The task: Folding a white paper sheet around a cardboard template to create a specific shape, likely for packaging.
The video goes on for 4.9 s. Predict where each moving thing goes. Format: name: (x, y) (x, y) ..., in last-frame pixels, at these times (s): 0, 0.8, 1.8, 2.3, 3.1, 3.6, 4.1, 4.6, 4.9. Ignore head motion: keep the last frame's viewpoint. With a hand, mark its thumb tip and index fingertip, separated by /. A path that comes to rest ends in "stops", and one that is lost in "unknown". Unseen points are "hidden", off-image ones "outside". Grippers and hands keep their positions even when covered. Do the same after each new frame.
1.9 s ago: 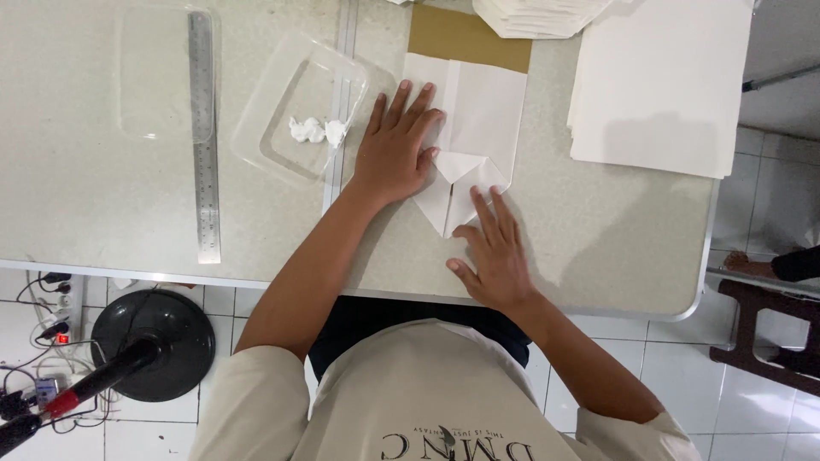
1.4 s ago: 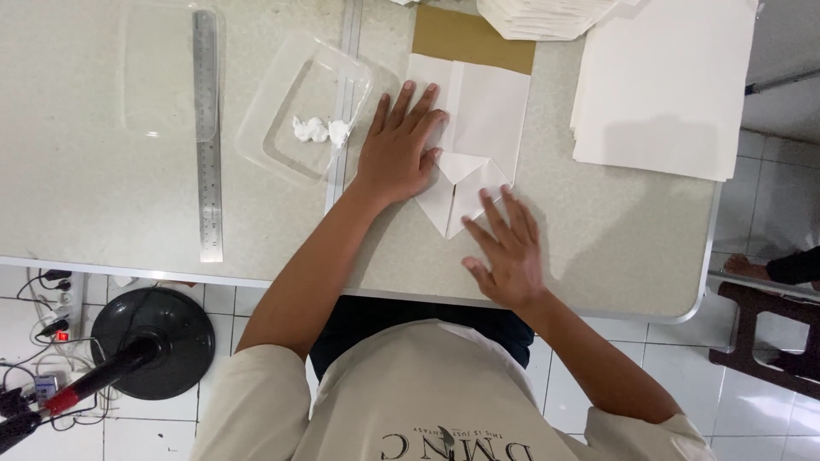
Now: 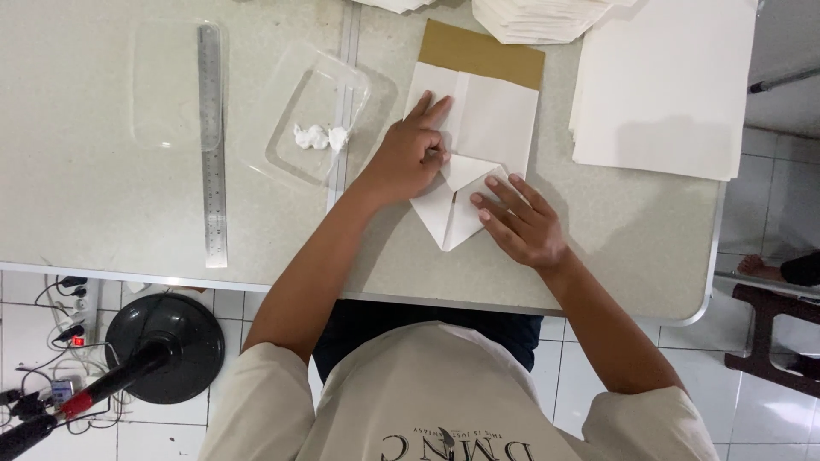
left hand: (445, 155)/(441, 165) (445, 216)/(468, 208) (441, 211)/(431, 213) (438, 199)/(436, 200) (443, 196)/(441, 194) (447, 184)/(445, 156) (435, 179)/(440, 154) (435, 180)/(439, 154) (452, 175)/(443, 151)
right hand: (479, 215)/(469, 211) (489, 241)/(476, 241) (475, 216)/(481, 190) (473, 199)/(468, 173) (465, 181)/(457, 155) (462, 190)/(466, 141) (447, 179)/(448, 128) (458, 179)/(456, 107) (468, 194)/(460, 128)

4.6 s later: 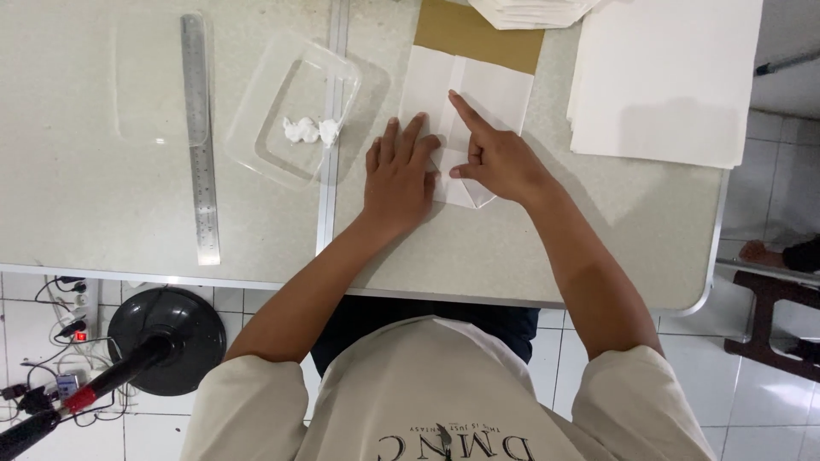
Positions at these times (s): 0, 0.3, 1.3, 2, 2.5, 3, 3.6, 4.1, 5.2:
left hand: (432, 174)/(435, 147) (449, 168)/(440, 144) (464, 175)/(442, 146) (429, 184)/(429, 147) (430, 203)/(431, 148) (415, 195)/(429, 145) (412, 195)/(426, 145) (411, 192)/(418, 146) (424, 191)/(420, 182)
right hand: (455, 173)/(453, 99) (465, 189)/(456, 121) (474, 201)/(464, 135) (467, 184)/(463, 129) (453, 200)/(461, 124) (478, 209)/(466, 139) (484, 207)/(467, 138) (482, 207)/(472, 136) (462, 141)/(463, 159)

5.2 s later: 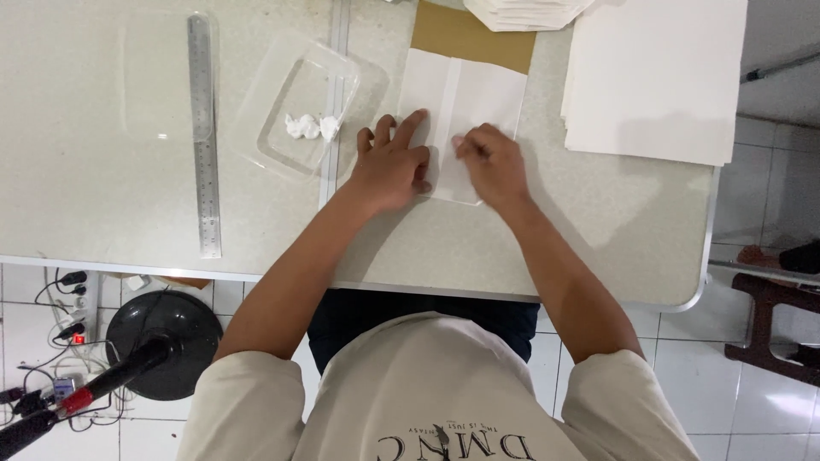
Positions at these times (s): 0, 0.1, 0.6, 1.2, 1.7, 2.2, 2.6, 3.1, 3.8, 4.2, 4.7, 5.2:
left hand: (421, 186)/(417, 178) (421, 187)/(417, 177) (422, 187)/(412, 180) (422, 187)/(415, 170) (433, 130)/(439, 106) (432, 139)/(429, 108) (475, 119)/(455, 77) (462, 138)/(442, 94) (466, 133)/(447, 94) (459, 137)/(445, 97) (463, 126)/(442, 101) (463, 120)/(442, 99)
right hand: (458, 137)/(459, 155) (479, 110)/(470, 124) (467, 124)/(482, 80) (513, 132)/(531, 88) (491, 132)/(488, 78) (516, 140)/(515, 91) (528, 133)/(525, 89) (507, 137)/(503, 90) (474, 136)/(477, 89) (503, 141)/(500, 91) (494, 135)/(493, 84) (476, 129)/(478, 80)

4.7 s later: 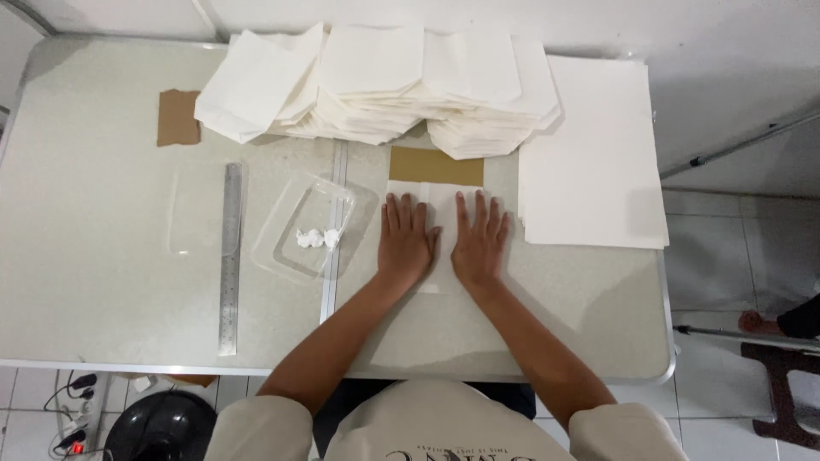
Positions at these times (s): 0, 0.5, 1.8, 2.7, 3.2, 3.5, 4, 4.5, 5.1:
white folded paper bag: (434, 238) (434, 236) (442, 252) (439, 234) (442, 236) (405, 225) (351, 199) (377, 189) (434, 175)
mustard cardboard template: (437, 168) (436, 166) (446, 182) (519, 246) (523, 243) (511, 236) (516, 238) (438, 279) (419, 279)
left hand: (438, 228)/(421, 208) (438, 223)/(421, 206) (413, 243)/(385, 210) (374, 227)/(382, 237) (377, 226)/(379, 238) (338, 220)/(340, 233) (280, 198)/(282, 206) (305, 208)/(306, 214) (381, 223)/(378, 232)
right hand: (466, 231)/(460, 194) (451, 228)/(447, 192) (490, 226)/(534, 199) (563, 199)/(597, 178) (572, 196)/(605, 175) (602, 195)/(641, 173) (626, 195)/(658, 174) (498, 212)/(516, 174) (461, 214)/(506, 181)

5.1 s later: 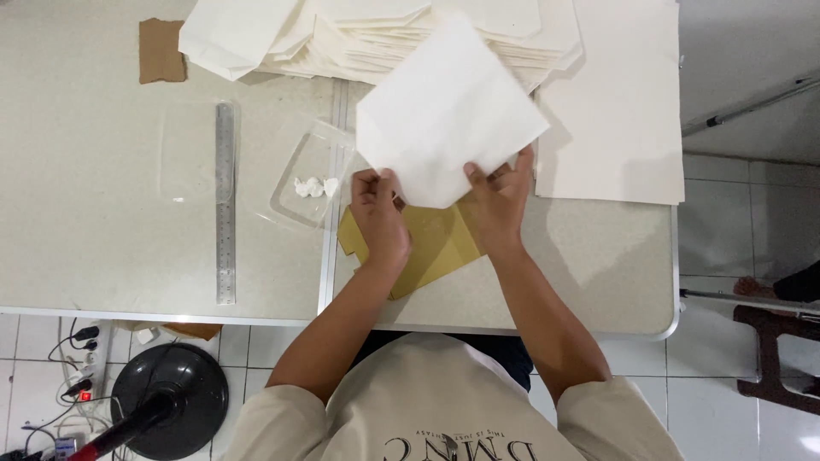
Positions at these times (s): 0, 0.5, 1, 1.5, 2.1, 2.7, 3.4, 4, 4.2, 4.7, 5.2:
white folded paper bag: (447, 115) (455, 107) (327, 27) outside (286, 19) stops
mustard cardboard template: (432, 236) (432, 236) (432, 236) (432, 236) (431, 225) (435, 211) (437, 208) (437, 207) (436, 206) stops
left hand: (386, 172)/(383, 181) (400, 166)/(403, 187) (305, 90)/(320, 102) (279, 29)/(286, 43) (433, 215)/(434, 202) (456, 231)/(450, 189) (456, 223)/(443, 181) (459, 224)/(437, 178) stops
right hand: (472, 163)/(522, 129) (487, 145)/(541, 106) (473, 155)/(523, 119) (476, 163)/(513, 126) (467, 156)/(470, 143) (476, 160)/(471, 162) (504, 179)/(491, 175) (477, 226)/(483, 209) (475, 230)/(483, 204) (465, 212)/(474, 178) (456, 216)/(474, 181)

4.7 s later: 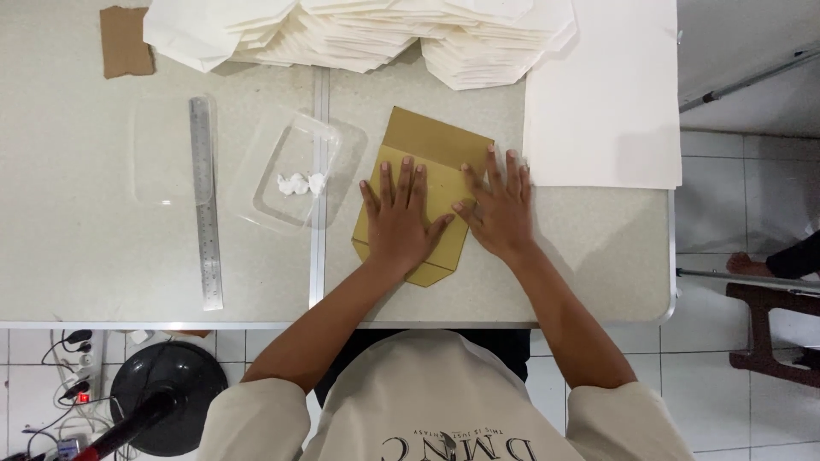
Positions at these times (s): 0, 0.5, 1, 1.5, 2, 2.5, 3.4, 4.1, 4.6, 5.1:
right hand: (455, 204)/(464, 167) (446, 209)/(464, 171) (436, 189)/(464, 149) (443, 196)/(470, 159) (426, 192)/(436, 148) (460, 119)/(461, 98) (458, 170)/(473, 166) (455, 172)/(454, 167) (445, 152)/(445, 143) (451, 148)/(446, 137)

